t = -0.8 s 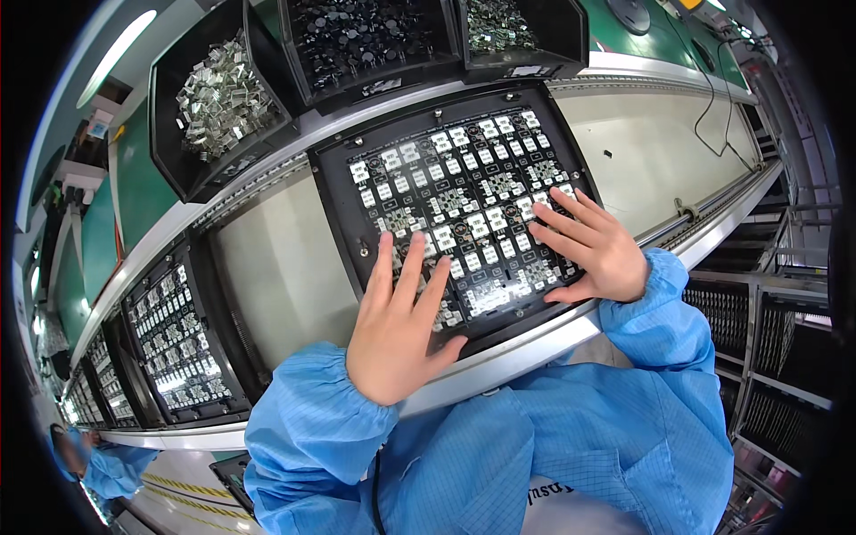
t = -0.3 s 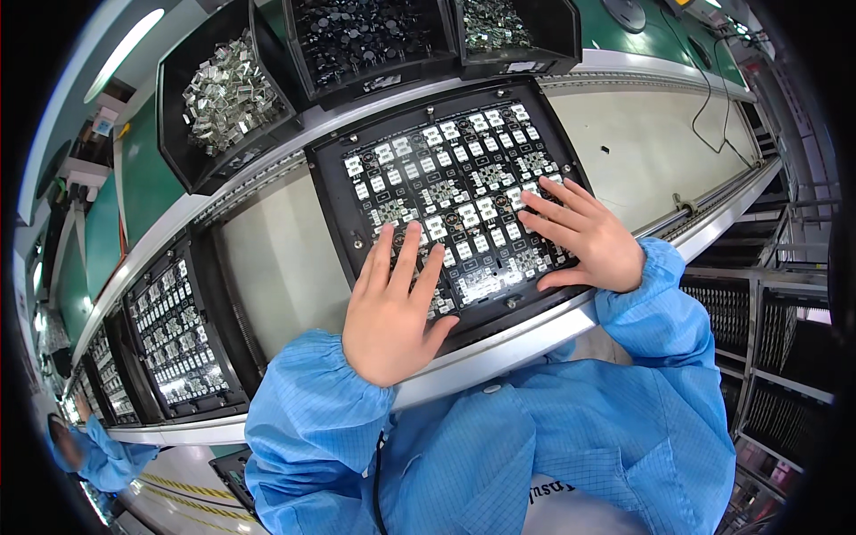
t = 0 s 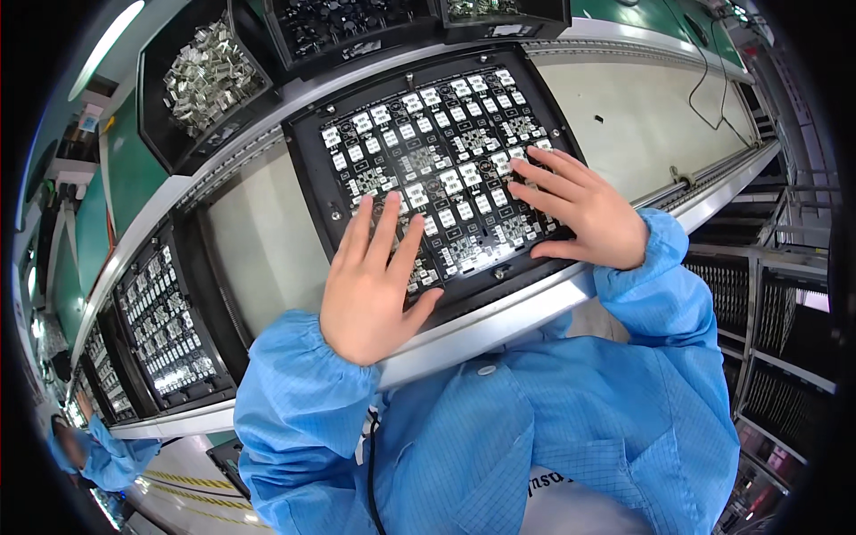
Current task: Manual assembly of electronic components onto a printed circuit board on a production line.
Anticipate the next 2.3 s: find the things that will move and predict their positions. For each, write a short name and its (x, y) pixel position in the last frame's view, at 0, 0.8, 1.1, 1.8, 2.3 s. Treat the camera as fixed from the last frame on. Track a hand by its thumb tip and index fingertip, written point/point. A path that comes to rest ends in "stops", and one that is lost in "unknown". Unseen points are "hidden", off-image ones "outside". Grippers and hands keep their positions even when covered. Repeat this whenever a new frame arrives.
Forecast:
left hand: (425, 292)/(420, 226) (417, 289)/(410, 251) (407, 289)/(402, 250) (402, 291)/(397, 250) (428, 291)/(419, 249)
right hand: (542, 253)/(517, 187) (600, 207)/(592, 181) (580, 208)/(576, 192) (562, 140)/(551, 132) (410, 103)/(401, 90)

